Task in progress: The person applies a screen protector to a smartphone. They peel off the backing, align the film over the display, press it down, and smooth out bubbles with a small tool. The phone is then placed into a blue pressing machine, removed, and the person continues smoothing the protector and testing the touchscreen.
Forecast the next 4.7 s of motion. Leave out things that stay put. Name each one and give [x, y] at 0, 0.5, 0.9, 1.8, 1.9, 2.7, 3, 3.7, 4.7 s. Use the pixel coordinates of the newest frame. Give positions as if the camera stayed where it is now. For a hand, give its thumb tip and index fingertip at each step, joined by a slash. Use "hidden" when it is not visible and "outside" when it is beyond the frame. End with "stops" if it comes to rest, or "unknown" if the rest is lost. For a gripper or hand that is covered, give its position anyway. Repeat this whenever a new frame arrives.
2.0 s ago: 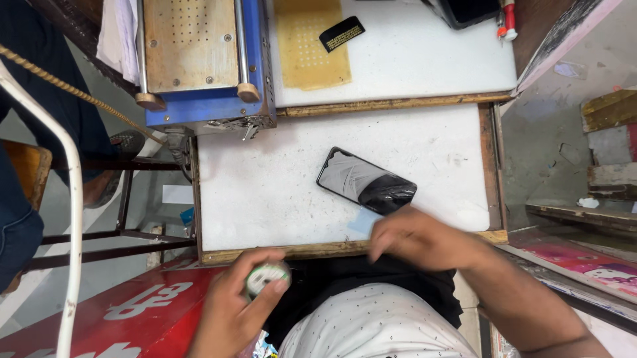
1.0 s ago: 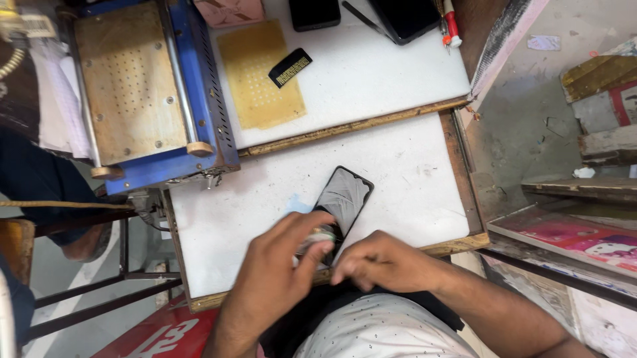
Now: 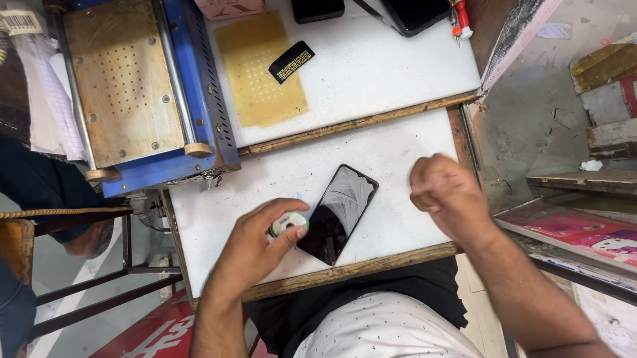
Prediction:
green and white wire spool: [290, 227] [305, 220] [316, 198] [293, 232] [288, 226] [304, 170] [307, 170] [304, 171] [302, 177]
left hand: [308, 232]/[310, 209] [305, 234]/[326, 207] [324, 209]/[328, 181] [313, 237]/[312, 213] [299, 232]/[300, 210] [320, 187]/[324, 165] [320, 188]/[327, 169] [318, 187]/[324, 170] [315, 195]/[325, 175]
right hand: [424, 176]/[419, 193] [374, 223]/[367, 244] [330, 252]/[334, 254] [468, 141]/[454, 178] [417, 168]/[406, 183] [369, 174]/[363, 158] [367, 191]/[361, 163] [376, 206]/[363, 167] [377, 204]/[369, 172]

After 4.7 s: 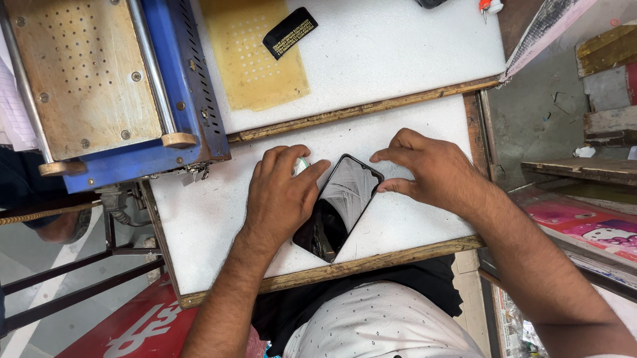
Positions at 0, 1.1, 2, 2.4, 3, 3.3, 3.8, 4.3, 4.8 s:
green and white wire spool: [300, 166] hidden hidden hidden [254, 216] [254, 216] [254, 216] [248, 219] [265, 216]
left hand: [313, 184]/[325, 163] [308, 244]/[298, 199] [301, 254]/[294, 209] [301, 253]/[288, 209] [356, 233]/[337, 200] [361, 214]/[346, 179] [339, 224]/[310, 194] [279, 222]/[266, 202] [294, 226]/[280, 206]
right hand: [381, 196]/[374, 160] [369, 213]/[387, 185] [369, 207]/[397, 195] [370, 208]/[392, 192] [382, 192]/[383, 187] [385, 194]/[385, 187] [387, 195]/[387, 189] [388, 195]/[391, 187] [398, 192]/[401, 187]

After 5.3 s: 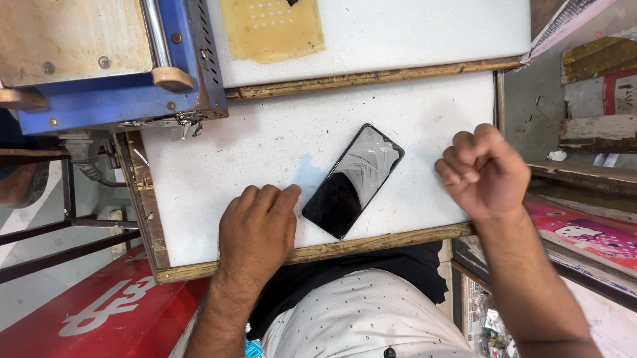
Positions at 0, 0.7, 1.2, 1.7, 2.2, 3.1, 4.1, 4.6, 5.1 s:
small translucent blue plastic film: [308, 175] [308, 175] [308, 175] [308, 175] [308, 175] [308, 175] [276, 140] [271, 141] [271, 141]
left hand: [293, 208]/[294, 188] [320, 234]/[311, 184] [319, 233]/[314, 184] [319, 233]/[314, 182] [317, 231]/[308, 186] [317, 227]/[304, 194] [288, 161]/[255, 135] [363, 207]/[340, 165] [289, 214]/[288, 185]
right hand: [472, 138]/[459, 170] [411, 168]/[431, 177] [411, 164]/[406, 162] [402, 172]/[404, 142] [415, 167]/[406, 139] [411, 175]/[403, 135] [405, 179]/[427, 188] [417, 203]/[442, 219] [359, 233]/[358, 170]

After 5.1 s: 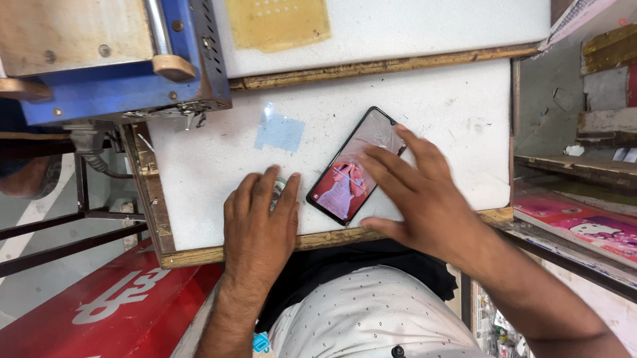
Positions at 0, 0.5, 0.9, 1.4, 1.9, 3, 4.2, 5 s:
green and white wire spool: [278, 189] [262, 199] [254, 208] stops
left hand: [297, 205]/[295, 175] [282, 216]/[279, 188] [289, 219]/[273, 188] [389, 179]/[374, 132] [348, 199]/[304, 170] [390, 195]/[360, 150] [362, 217]/[324, 182] [290, 199]/[274, 174]
right hand: [367, 225]/[368, 160] [339, 225]/[332, 145] [417, 179]/[408, 176] [428, 175]/[431, 160] [440, 186]/[439, 195] [403, 173]/[398, 171] [446, 210]/[455, 215] [397, 188]/[402, 183]

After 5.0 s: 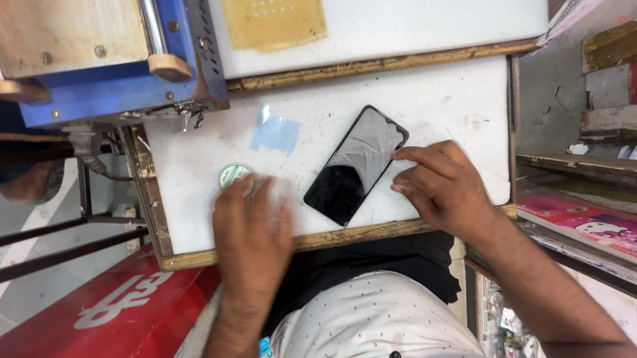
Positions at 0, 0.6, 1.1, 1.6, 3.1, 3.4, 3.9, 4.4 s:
green and white wire spool: [236, 179] [236, 179] [236, 179] [254, 175] [245, 170] stops
black smartphone with cracked screen: [356, 165] [359, 167] [361, 164] [358, 163] [365, 166] [364, 163] [372, 159] [359, 168]
left hand: [286, 201]/[269, 176] [357, 214]/[328, 178] [360, 215]/[328, 178] [276, 187]/[274, 163] [367, 217]/[341, 177] [360, 212]/[335, 172] [391, 181]/[378, 137] [359, 214]/[322, 178]
right hand: [393, 188]/[398, 183] [407, 173]/[403, 176] [451, 218]/[455, 221] [408, 184]/[415, 176] [395, 183]/[388, 182] [407, 198]/[400, 198] [429, 189]/[418, 190] [399, 184]/[400, 183]

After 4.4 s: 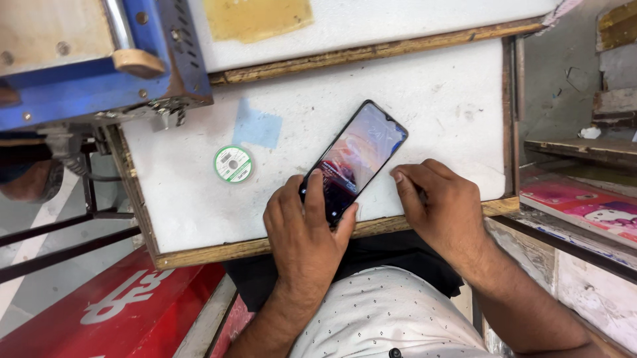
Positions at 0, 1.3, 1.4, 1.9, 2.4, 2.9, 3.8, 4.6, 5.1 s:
green and white wire spool: [233, 164] [233, 164] [233, 164] [233, 164] [233, 164] [258, 164] [243, 187] [220, 187] [206, 203]
left hand: [355, 209]/[315, 173] [362, 203]/[322, 169] [363, 204]/[323, 169] [361, 202]/[318, 166] [360, 198]/[317, 165] [294, 180]/[283, 150] [272, 194]/[266, 173] [253, 190]/[243, 172] [239, 206]/[231, 189]
right hand: [397, 178]/[398, 176] [390, 177]/[401, 171] [389, 175]/[401, 171] [394, 181]/[421, 205] [411, 244]/[433, 266] [346, 238]/[340, 169] [330, 231]/[320, 149] stops

